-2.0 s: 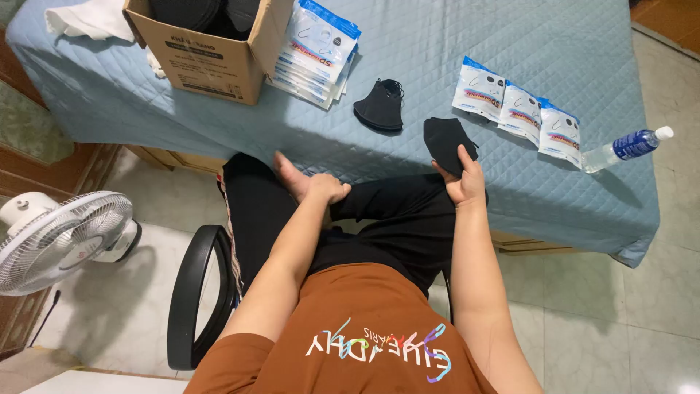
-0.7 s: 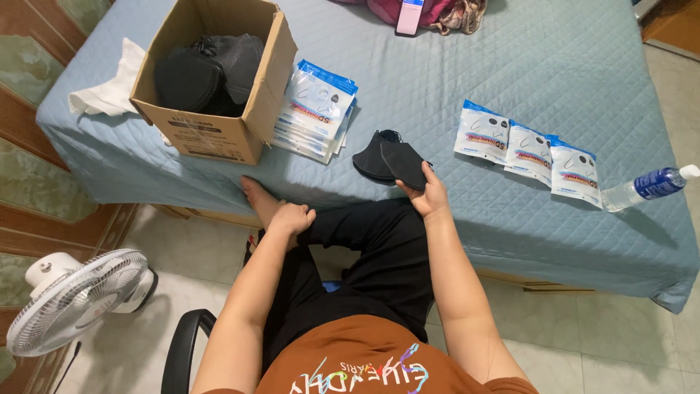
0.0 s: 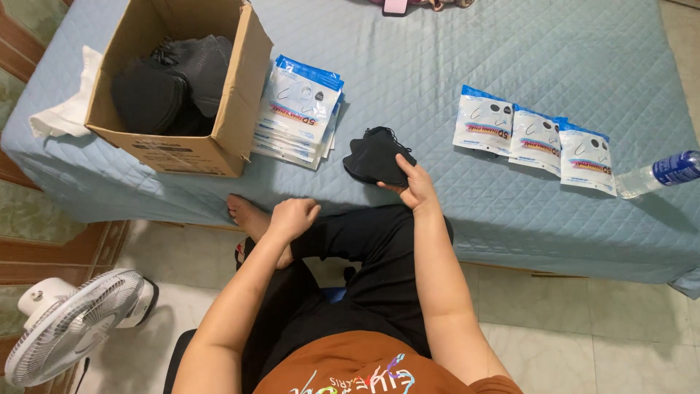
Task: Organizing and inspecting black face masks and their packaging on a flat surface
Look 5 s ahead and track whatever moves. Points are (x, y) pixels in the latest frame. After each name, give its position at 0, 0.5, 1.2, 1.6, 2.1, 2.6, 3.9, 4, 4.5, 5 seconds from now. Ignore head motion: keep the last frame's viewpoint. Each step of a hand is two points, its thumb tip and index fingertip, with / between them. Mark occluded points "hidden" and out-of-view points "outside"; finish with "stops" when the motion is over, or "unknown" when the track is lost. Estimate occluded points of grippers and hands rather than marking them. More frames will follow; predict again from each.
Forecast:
small bunch of black face masks: (384, 159) (388, 163) (435, 148) (410, 149) (400, 150) (396, 149) (434, 149) (432, 148) (415, 149) (404, 151)
black face mask: hidden (376, 159) (380, 138) (371, 153) (365, 154) (365, 154) hidden hidden hidden hidden
black face mask: hidden hidden hidden hidden hidden hidden (381, 134) (375, 147) stops
left hand: (317, 206)/(311, 215) (362, 159)/(359, 150) (357, 142)/(356, 139) (352, 155)/(354, 150) (352, 156)/(353, 150) (344, 151)/(348, 147) (355, 142)/(355, 136) (351, 152)/(352, 145) stops
right hand: (396, 155)/(393, 156) (396, 159)/(396, 161) (447, 148)/(445, 158) (422, 146)/(419, 149) (422, 145)/(413, 149) (412, 142)/(404, 147) (451, 151)/(442, 159) (448, 150)/(439, 159) (432, 145)/(424, 154) (414, 146)/(410, 151)

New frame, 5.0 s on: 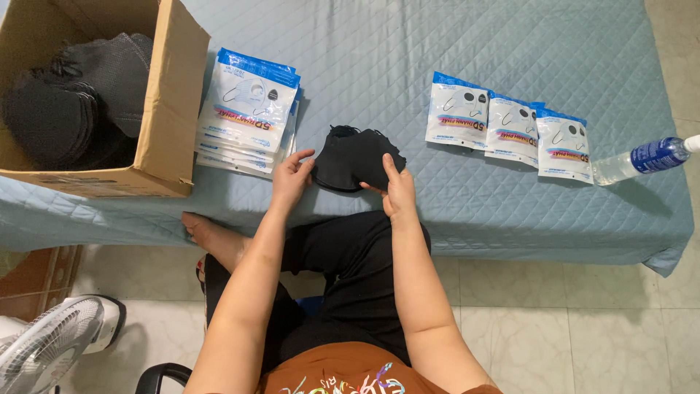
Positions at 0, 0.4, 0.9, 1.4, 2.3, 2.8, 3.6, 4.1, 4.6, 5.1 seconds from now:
small bunch of black face masks: (374, 159) (359, 161) (360, 163) (388, 157) (393, 155) (380, 159) (364, 171) (392, 158) (387, 158) (353, 152)
black face mask: hidden hidden hidden hidden hidden hidden (350, 169) (330, 144) (339, 161) hidden
left hand: (312, 160)/(314, 150) (325, 156)/(327, 145) (330, 160)/(323, 157) (314, 150)/(313, 149) (315, 160)/(316, 152) (314, 160)/(315, 151) (326, 167)/(326, 162) (300, 145)/(301, 139) (312, 163)/(306, 152) (322, 146)/(323, 137)
right hand: (384, 153)/(381, 158) (369, 156)/(366, 160) (366, 157)/(364, 161) (398, 155)/(396, 154) (411, 151)/(408, 154) (404, 149)/(397, 153) (370, 157)/(367, 159) (411, 152)/(403, 158) (406, 152)/(401, 158) (397, 158)/(390, 139)

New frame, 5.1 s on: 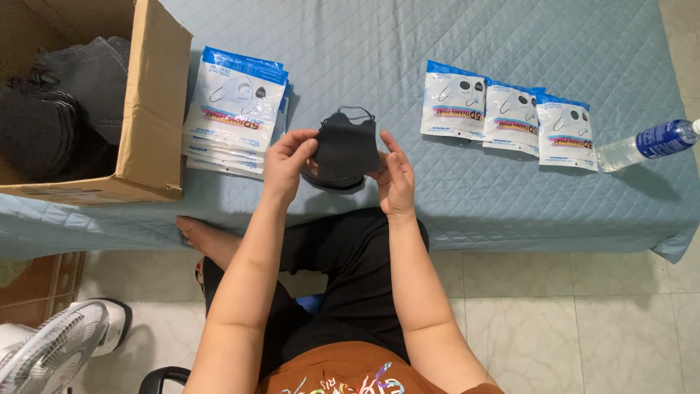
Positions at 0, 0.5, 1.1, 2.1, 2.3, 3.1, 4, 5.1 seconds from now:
stack of black face masks: (335, 183) (336, 158) (332, 159) (315, 201) (308, 207) (315, 203) (308, 196) (302, 193)
blue and white mask pouch: (237, 101) (237, 101) (237, 101) (237, 101) (240, 98) (316, 120) (334, 142) (316, 148)
left hand: (314, 143)/(315, 133) (328, 170)/(312, 153) (330, 169)/(317, 168) (318, 202)/(311, 180) (321, 196)/(306, 174) (319, 203)/(311, 180) (307, 196)/(293, 163) (282, 170)/(280, 173)
right hand: (391, 152)/(384, 133) (346, 173)/(363, 153) (336, 174)/(355, 148) (299, 159)/(298, 141) (234, 149)/(236, 123) (331, 148)/(331, 145) (321, 168)/(324, 168) (306, 182)/(310, 181)

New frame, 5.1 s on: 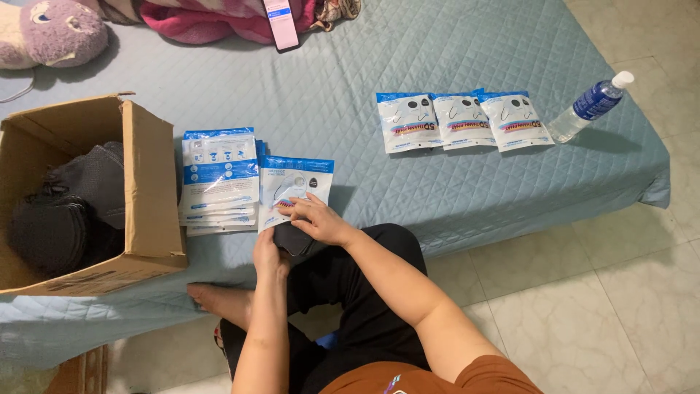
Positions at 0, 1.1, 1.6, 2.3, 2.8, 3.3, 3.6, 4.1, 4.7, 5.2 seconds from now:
blue and white mask pouch: (295, 194) (295, 190) (294, 195) (392, 143) (498, 116) (509, 114) (506, 120) (510, 110) (500, 104) (500, 104)
left hand: (270, 221)/(269, 224) (291, 219)/(286, 207) (274, 217)/(281, 219) (328, 260)/(334, 245) (312, 279)/(308, 259) (311, 278)/(306, 258) (316, 274)/(311, 255) (317, 282)/(312, 262) (309, 272)/(307, 259) (99, 220)/(33, 211)
right hand: (289, 224)/(293, 223) (302, 203)/(302, 202) (301, 226)/(303, 189) (399, 159)/(410, 161) (510, 126)/(512, 129) (534, 128)/(537, 126) (521, 138)/(535, 143) (517, 124)/(516, 128) (350, 167)/(352, 157) (323, 192)/(319, 189)

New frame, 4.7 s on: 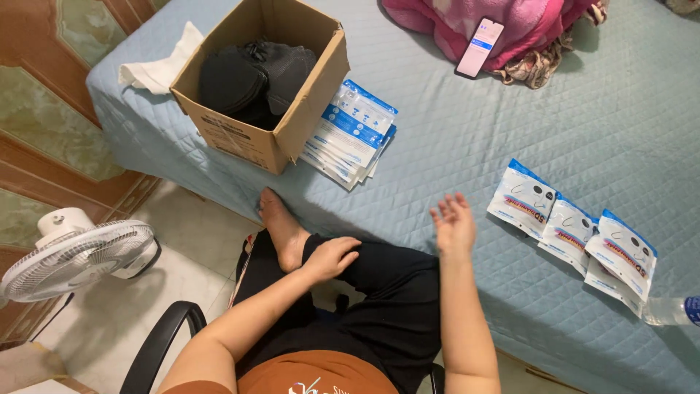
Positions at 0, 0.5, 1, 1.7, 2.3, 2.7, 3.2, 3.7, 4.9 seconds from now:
thick bunch of black face masks: (231, 80) (231, 80) (230, 71) (218, 27) (351, 182) (385, 201) (376, 199) (365, 177) (406, 207)
left hand: (357, 253)/(362, 242) (260, 97)/(233, 59) (251, 93)/(233, 48) (208, 46)/(196, 11) (346, 171)/(343, 168) (385, 193)/(383, 193) (369, 193)/(365, 191) (363, 175)/(355, 174) (399, 242)/(407, 185)
right hand: (450, 200)/(457, 194) (412, 201)/(410, 197) (411, 199)/(410, 194) (412, 198)/(409, 194) (387, 205)/(407, 178) (382, 202)/(402, 177) (408, 197)/(417, 189) (402, 206)/(390, 211) (418, 196)/(400, 199)

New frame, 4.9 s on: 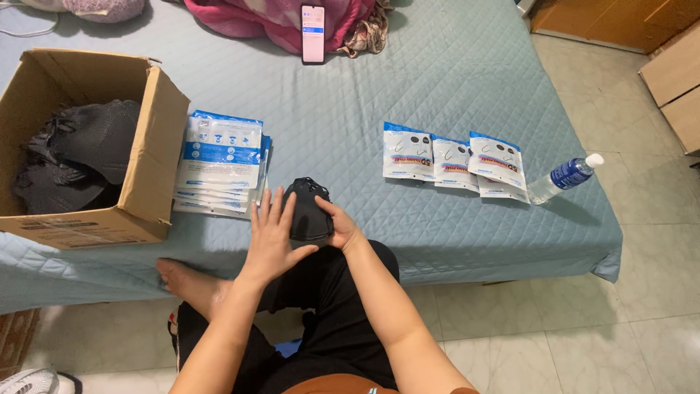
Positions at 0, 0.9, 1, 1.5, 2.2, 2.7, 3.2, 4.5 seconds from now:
thick bunch of black face masks: (307, 211) (297, 213) (298, 215) (316, 211) (327, 194) (340, 187) (356, 177) (337, 196)
black face mask: hidden hidden hidden hidden (313, 192) (306, 180) (304, 195) (295, 206)
left hand: (314, 248)/(293, 194) (289, 225)/(283, 213) (288, 224)/(283, 213) (299, 210)/(291, 195) (303, 196)/(295, 194) (283, 184)/(287, 181) (282, 204)/(281, 195) (228, 271)/(221, 276)
right hand: (315, 196)/(300, 206) (293, 223)/(296, 215) (295, 221)/(296, 215) (324, 212)/(309, 205) (338, 186)/(322, 191) (347, 188)/(336, 186) (364, 178)/(357, 178) (347, 195)/(340, 194)

